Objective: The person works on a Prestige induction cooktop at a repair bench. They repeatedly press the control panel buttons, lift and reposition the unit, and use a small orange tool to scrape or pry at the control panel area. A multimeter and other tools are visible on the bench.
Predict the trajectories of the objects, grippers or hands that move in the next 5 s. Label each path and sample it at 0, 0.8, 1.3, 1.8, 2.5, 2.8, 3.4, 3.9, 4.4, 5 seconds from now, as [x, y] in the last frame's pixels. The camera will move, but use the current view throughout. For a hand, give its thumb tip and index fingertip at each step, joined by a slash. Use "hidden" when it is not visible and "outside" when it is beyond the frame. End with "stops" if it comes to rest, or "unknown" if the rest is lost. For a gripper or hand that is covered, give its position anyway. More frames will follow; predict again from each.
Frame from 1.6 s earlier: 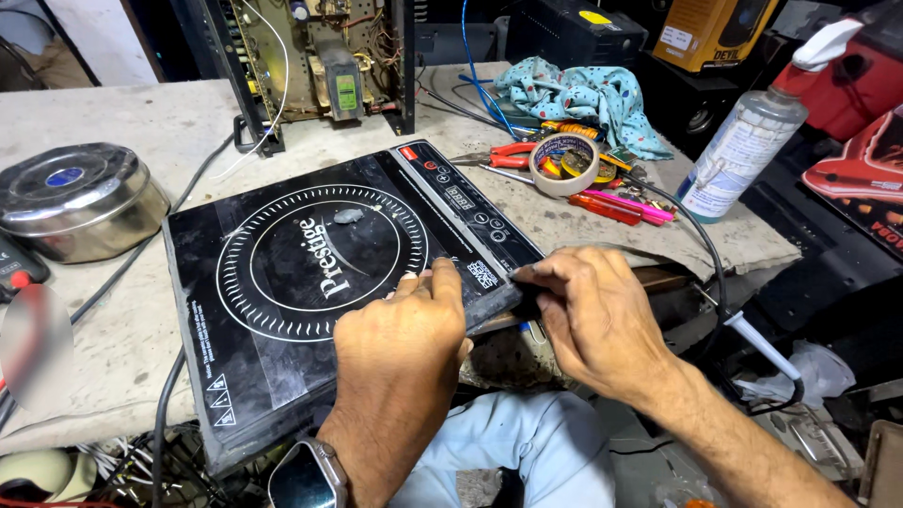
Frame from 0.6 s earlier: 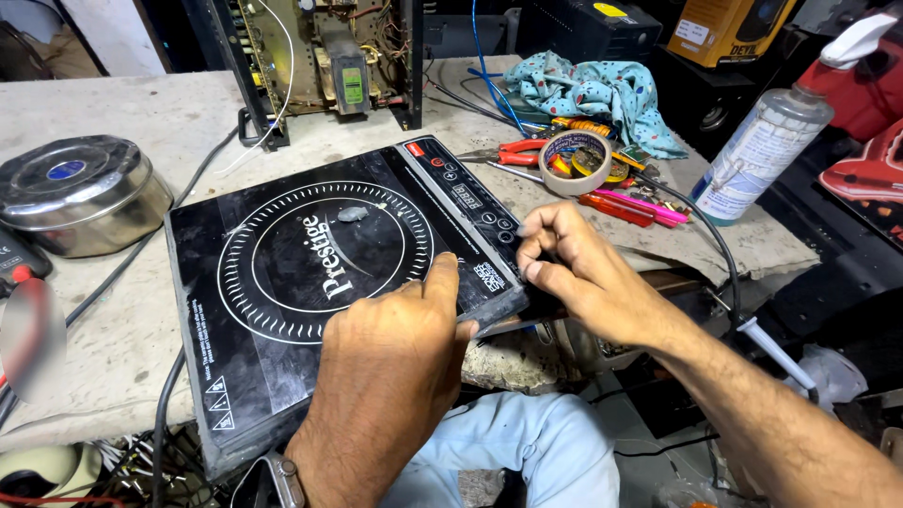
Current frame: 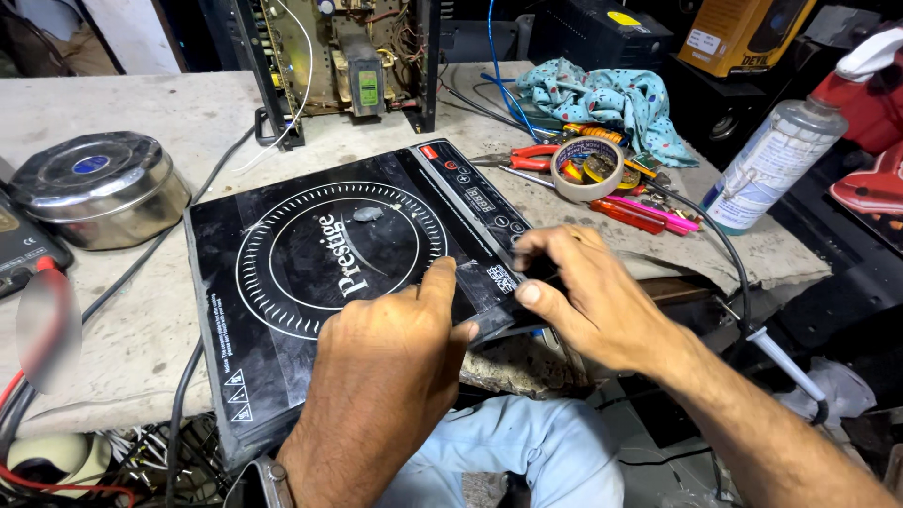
grey putty lump: [367, 213] [367, 213] [367, 205] [413, 204] [467, 169] [431, 177] [382, 213] stops
small piece of grey putty: hidden hidden hidden hidden hidden [533, 123] [490, 217] [482, 224] [484, 220] [475, 222]
left hand: [470, 335]/[447, 263] [431, 344]/[441, 248] [377, 220]/[360, 183] [407, 200]/[401, 195] [457, 187]/[473, 166] [422, 189]/[423, 178] [365, 223]/[362, 216] [451, 334]/[429, 240] [469, 312]/[461, 261] [470, 309]/[462, 255]
right hand: [526, 291]/[529, 249] [510, 315]/[538, 292] [532, 280]/[583, 250] [433, 204]/[427, 179] [490, 165]/[477, 168] [528, 133]/[528, 161] [500, 220]/[490, 209] [493, 228]/[486, 214] [491, 225]/[487, 204] [483, 229]/[476, 207]

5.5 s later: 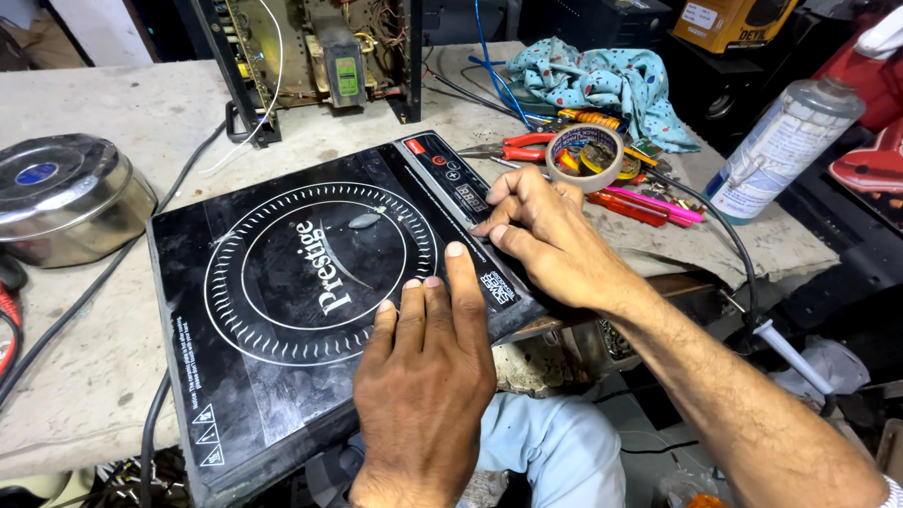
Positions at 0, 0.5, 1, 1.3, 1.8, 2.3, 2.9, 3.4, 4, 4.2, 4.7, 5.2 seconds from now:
black Prestige induction cooktop: [350, 279] [350, 279] [350, 279] [350, 279] [350, 279] [350, 279] [350, 279] [350, 279] [350, 279] [350, 279] [348, 281] [347, 260]
small piece of grey putty: [480, 234] [491, 247] [507, 267] [517, 278] [531, 297] [520, 316] [605, 319] [516, 429] hidden hidden hidden hidden
left hand: [465, 324]/[450, 250] [457, 334]/[452, 243] [456, 330]/[463, 234] [461, 332]/[461, 233] [458, 338]/[458, 231] [456, 343]/[445, 237] [500, 394]/[465, 286] [525, 422]/[533, 406] [421, 358]/[413, 350] [361, 205]/[337, 194] [89, 333]/[67, 332] [107, 502]/[155, 481]
right hand: [503, 231]/[496, 198] [505, 243]/[507, 218] [521, 256]/[518, 233] [530, 270]/[528, 249] [548, 297]/[552, 274] [519, 364]/[553, 323] [659, 351]/[631, 309] [561, 426]/[512, 395] [578, 337]/[577, 253] [543, 285]/[541, 204] [540, 185]/[524, 181] [463, 74]/[458, 130]

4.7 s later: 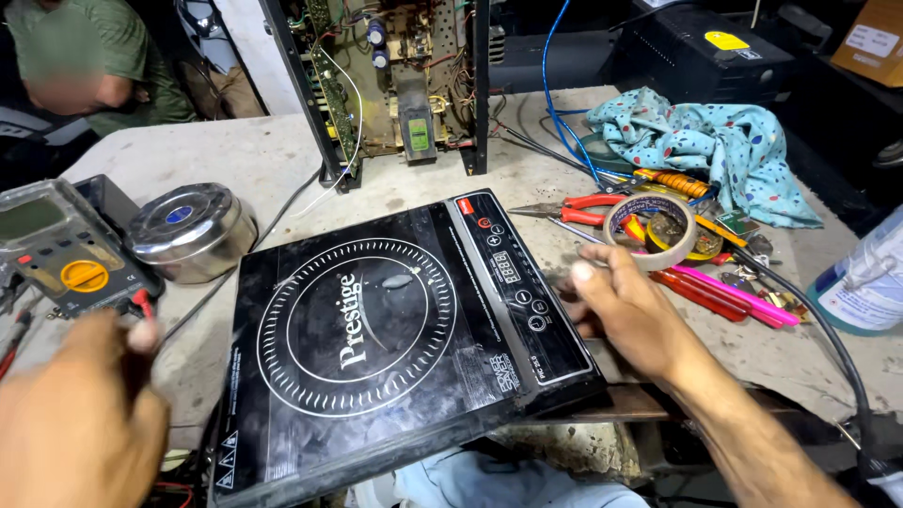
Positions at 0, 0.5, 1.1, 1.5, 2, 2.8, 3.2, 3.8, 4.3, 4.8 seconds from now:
black Prestige induction cooktop: [392, 325] [391, 305] [463, 267] [445, 260] [429, 272] [414, 270] stops
left hand: [155, 362]/[145, 356] [142, 502]/[179, 493] [286, 158]/[298, 170] [313, 133]/[325, 155] [238, 343]/[233, 343] [262, 356]/[257, 380] [255, 358]/[254, 383] [244, 356]/[247, 380] [261, 338]/[262, 359] [270, 334]/[269, 353]
right hand: [581, 264]/[572, 253] [504, 147]/[502, 197] [626, 334]/[612, 334] [594, 384]/[593, 338] [407, 377]/[369, 291] [336, 435]/[286, 298] [242, 392]/[263, 264] [243, 384]/[255, 268] [316, 438]/[299, 309] [382, 430]/[347, 305]

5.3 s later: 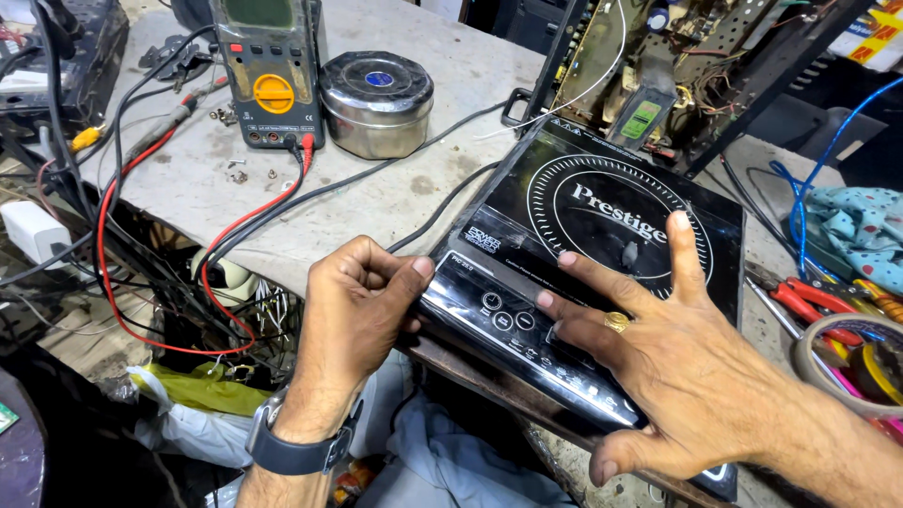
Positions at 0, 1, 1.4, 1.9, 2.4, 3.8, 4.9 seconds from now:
left hand: [425, 263]/[411, 280] [417, 267]/[403, 283] [414, 270]/[399, 283] [405, 273]/[391, 285] [350, 243]/[349, 245] [425, 243]/[414, 234] [432, 224]/[422, 238]
right hand: [589, 471]/[569, 311] outside/[691, 414] outside/[733, 442] outside/[804, 414] [730, 420]/[758, 375] [644, 377]/[749, 291] [623, 358]/[725, 281]

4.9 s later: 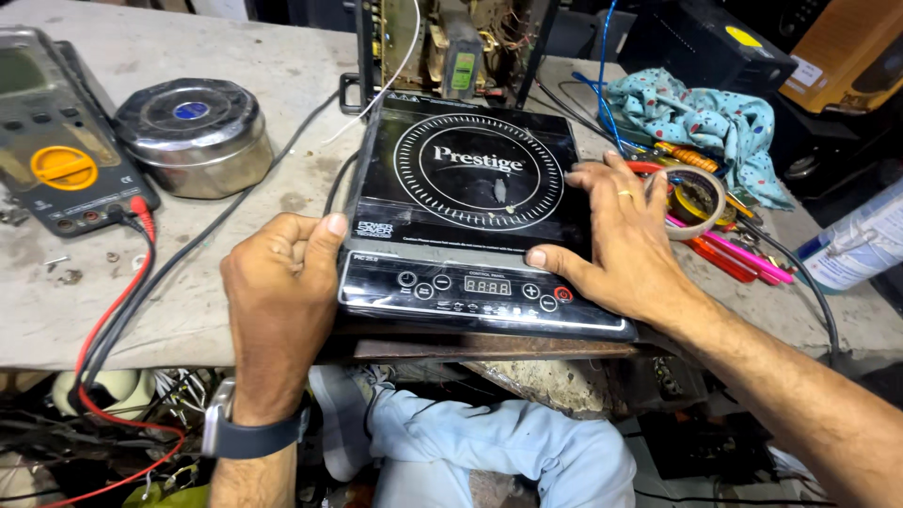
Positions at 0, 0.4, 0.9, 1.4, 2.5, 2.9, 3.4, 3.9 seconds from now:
left hand: [337, 216]/[332, 234] [344, 227]/[337, 246] [336, 227]/[334, 247] [327, 228]/[330, 252] [326, 238]/[329, 262] [327, 245]/[331, 265] [327, 257]/[338, 269] [368, 262]/[354, 250]
right hand: [534, 261]/[577, 170] [511, 257]/[552, 165] [441, 253]/[484, 152] [426, 251]/[463, 151] [391, 241]/[435, 153] [369, 242]/[414, 150] [398, 263]/[449, 144] [430, 266]/[496, 149]

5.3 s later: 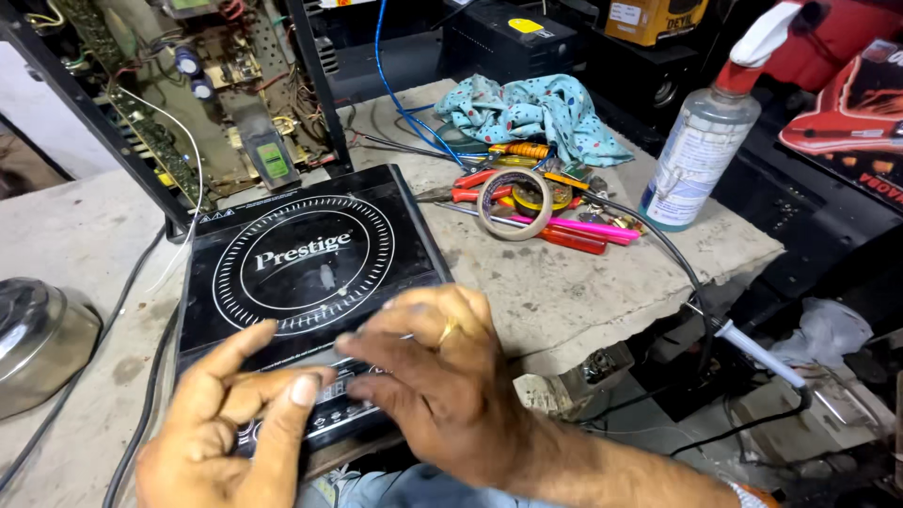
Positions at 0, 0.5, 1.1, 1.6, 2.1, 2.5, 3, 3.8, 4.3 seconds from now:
left hand: [307, 378]/[268, 330] [377, 437]/[331, 369] [248, 448]/[126, 407] [252, 446]/[119, 417] [274, 440]/[118, 400] [262, 432]/[120, 391] [261, 436]/[114, 401] [255, 433]/[111, 402] [257, 439]/[102, 413]
right hand: [359, 386]/[360, 330] [414, 410]/[407, 395] [220, 384]/[216, 367] [208, 396]/[181, 384] [255, 380]/[185, 383] [243, 388]/[192, 391] [282, 376]/[245, 378] [351, 346]/[296, 357] [405, 329]/[353, 337]

